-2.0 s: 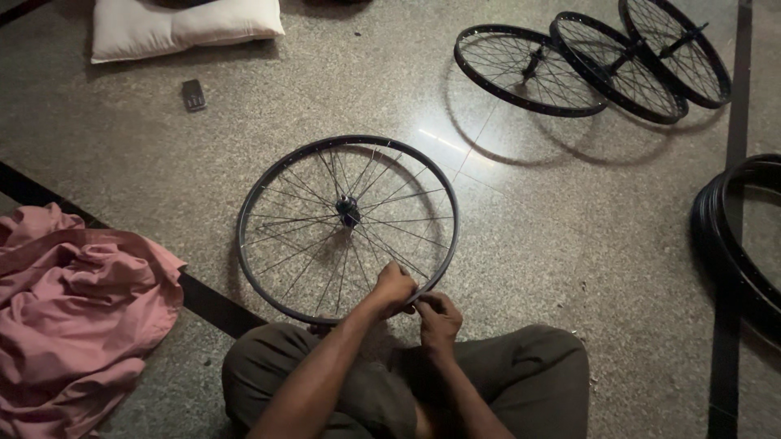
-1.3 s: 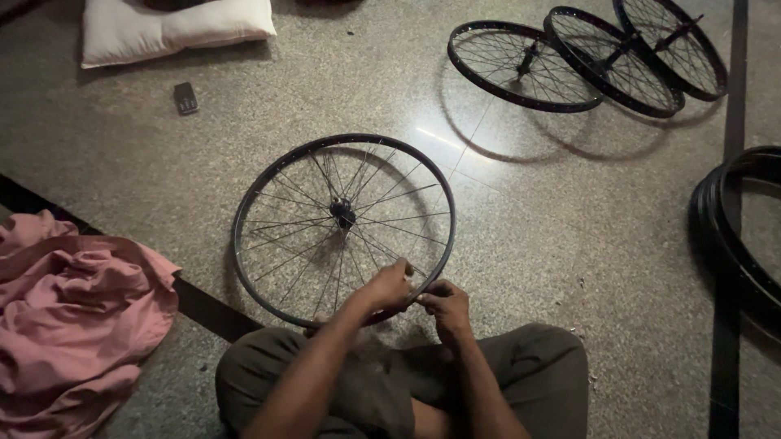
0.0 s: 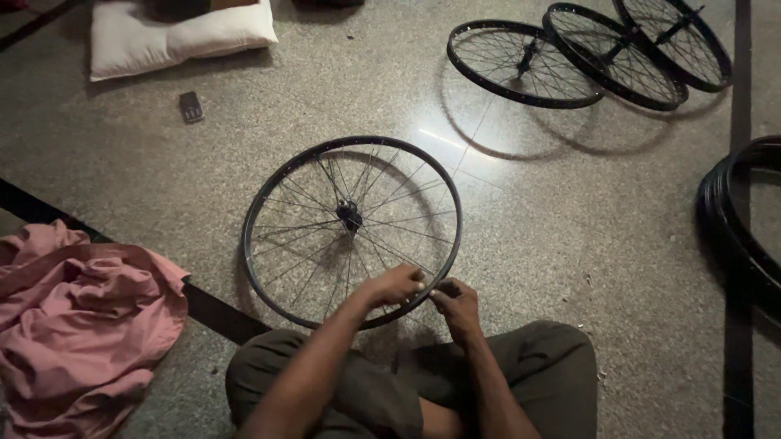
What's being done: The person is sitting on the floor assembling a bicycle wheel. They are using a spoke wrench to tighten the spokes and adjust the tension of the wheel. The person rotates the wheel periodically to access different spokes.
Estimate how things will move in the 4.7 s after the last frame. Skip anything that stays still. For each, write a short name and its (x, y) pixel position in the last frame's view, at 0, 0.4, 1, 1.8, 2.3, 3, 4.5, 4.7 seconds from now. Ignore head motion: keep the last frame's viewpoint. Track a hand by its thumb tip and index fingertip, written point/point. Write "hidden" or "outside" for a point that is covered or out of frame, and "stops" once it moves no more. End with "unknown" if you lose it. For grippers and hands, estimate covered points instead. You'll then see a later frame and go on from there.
left hand: (424, 287)/(420, 290) (420, 288)/(415, 293) (412, 298)/(406, 298) (400, 303)/(388, 306) (399, 301)/(392, 298) (417, 286)/(415, 287) (419, 292)/(413, 295) (417, 293)/(413, 295)
right hand: (431, 294)/(432, 291) (431, 295)/(431, 292) (466, 288)/(460, 282) (442, 285)/(442, 281) (426, 300)/(425, 295) stops

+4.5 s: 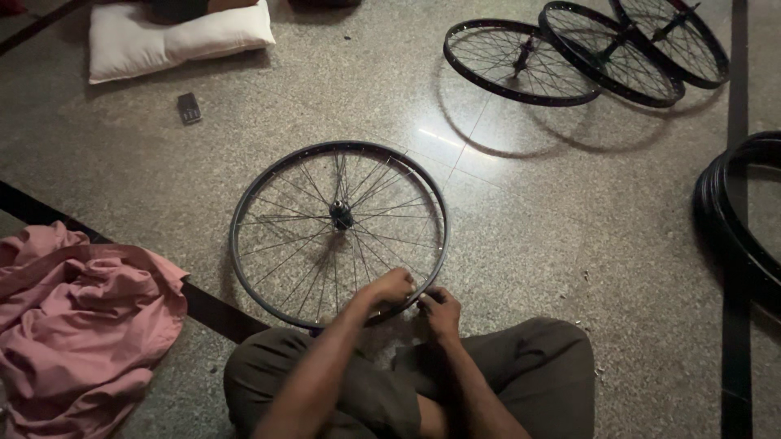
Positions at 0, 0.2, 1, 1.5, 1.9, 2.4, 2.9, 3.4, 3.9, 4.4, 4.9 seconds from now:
black spoked bicycle wheel: (339, 232) (338, 231) (338, 233) (329, 235) (333, 222) (334, 224) (338, 223) (338, 226) (330, 223) (328, 222) (326, 212)
left hand: (415, 290)/(409, 293) (413, 290)/(408, 292) (415, 289)/(409, 291) (393, 306)/(388, 305) (371, 254)/(359, 253) (366, 225)/(371, 234) (356, 231)/(356, 230) (352, 227)/(356, 227) (358, 226)/(356, 229) (384, 268)/(375, 263) (391, 264)/(386, 261)
right hand: (422, 295)/(422, 293) (421, 295)/(421, 294) (419, 295)/(420, 295) (456, 281)/(451, 279) (427, 257)/(422, 253) (379, 202)/(378, 197) (371, 229)/(365, 234) (358, 208)/(358, 214) (442, 246)/(438, 252) (439, 281)/(434, 271) (407, 282)/(409, 279)

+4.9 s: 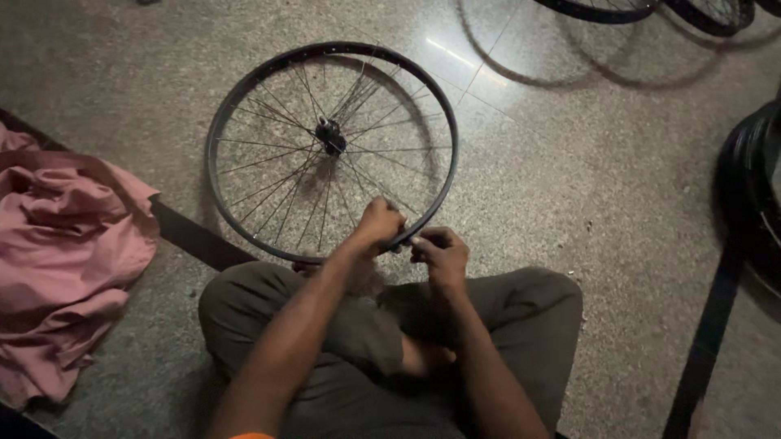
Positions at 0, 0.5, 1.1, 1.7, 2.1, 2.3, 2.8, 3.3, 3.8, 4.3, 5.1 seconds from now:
black spoked bicycle wheel: (332, 151) (340, 153) (337, 156) (339, 163) (339, 165) (339, 166) (336, 166) (338, 165) (339, 150) (340, 157) (349, 167)
left hand: (403, 216)/(397, 211) (413, 217)/(404, 210) (407, 215)/(398, 210) (415, 229)/(410, 230) (417, 227)/(410, 231) (418, 225)/(411, 230) (418, 225)/(408, 230) (414, 228)/(408, 231) (378, 240)/(373, 238) (373, 251)/(369, 245) (391, 254)/(388, 251)
right hand: (420, 238)/(423, 234) (424, 237)/(423, 233) (420, 234)/(427, 230) (421, 239)/(424, 233) (421, 239)/(425, 234) (421, 239)/(424, 234) (420, 238)/(423, 232) (422, 238)/(423, 234) (580, 272)/(597, 265) (575, 303)/(600, 301) (558, 241)/(564, 225)

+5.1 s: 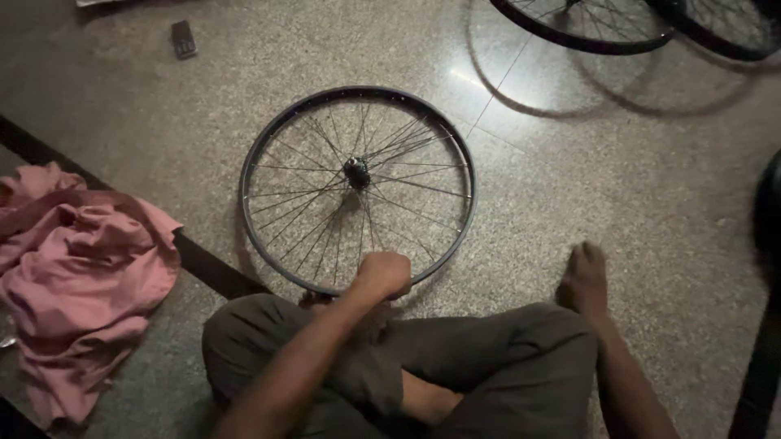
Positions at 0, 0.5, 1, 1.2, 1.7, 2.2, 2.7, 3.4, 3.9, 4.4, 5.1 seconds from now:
left hand: (399, 275)/(396, 271) (411, 255)/(409, 247) (415, 256)/(412, 261) (415, 256)/(411, 262) (414, 251)/(414, 260) (416, 254)/(417, 264) (417, 251)/(418, 258) (420, 249)/(418, 259) (420, 258)/(412, 267) (414, 258)/(411, 259) (416, 257)/(407, 261)
right hand: (573, 263)/(578, 246) (578, 311)/(583, 301) (631, 303)/(624, 296) (633, 284)/(625, 270) (459, 253)/(454, 250) (432, 269)/(435, 262) (429, 263)/(432, 259) (424, 264)/(429, 260) (421, 268)/(425, 264) stops

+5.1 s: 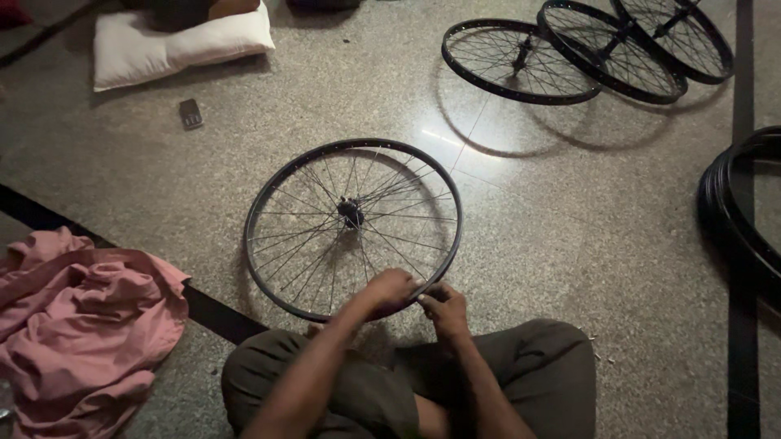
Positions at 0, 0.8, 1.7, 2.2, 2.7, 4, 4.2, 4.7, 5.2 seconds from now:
left hand: (418, 284)/(409, 290) (411, 288)/(404, 297) (375, 235)/(376, 244) (360, 235)/(363, 241) (360, 236)/(363, 240) (366, 235)/(362, 239) (374, 234)/(368, 238) (402, 294)/(387, 288) (411, 279)/(408, 279)
right hand: (420, 297)/(422, 293) (414, 299)/(416, 299) (406, 234)/(409, 235) (392, 240)/(383, 242) (395, 230)/(385, 238) (390, 208)/(390, 214) (421, 261)/(418, 269) (438, 285)/(432, 278) (433, 289)/(434, 286)

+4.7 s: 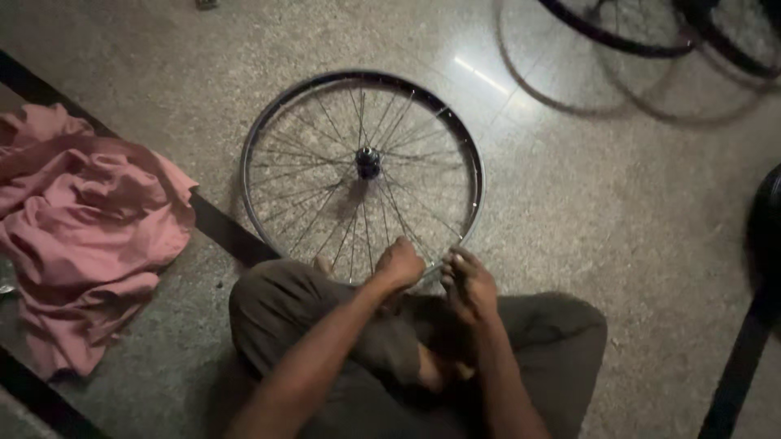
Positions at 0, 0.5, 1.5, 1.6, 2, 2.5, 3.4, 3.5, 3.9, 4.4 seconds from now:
left hand: (419, 257)/(402, 246) (433, 247)/(429, 246) (431, 238)/(421, 228) (432, 239)/(421, 229) (433, 242)/(423, 231) (435, 240)/(425, 230) (429, 252)/(426, 248) (431, 254)/(424, 250) (436, 245)/(424, 248) (436, 252)/(429, 253)
right hand: (461, 256)/(455, 246) (456, 263)/(457, 258) (437, 261)/(441, 257) (436, 261)/(441, 257) (437, 264)/(440, 260) (436, 263)/(442, 259) (435, 258)/(439, 253) (435, 261)/(439, 256) stops

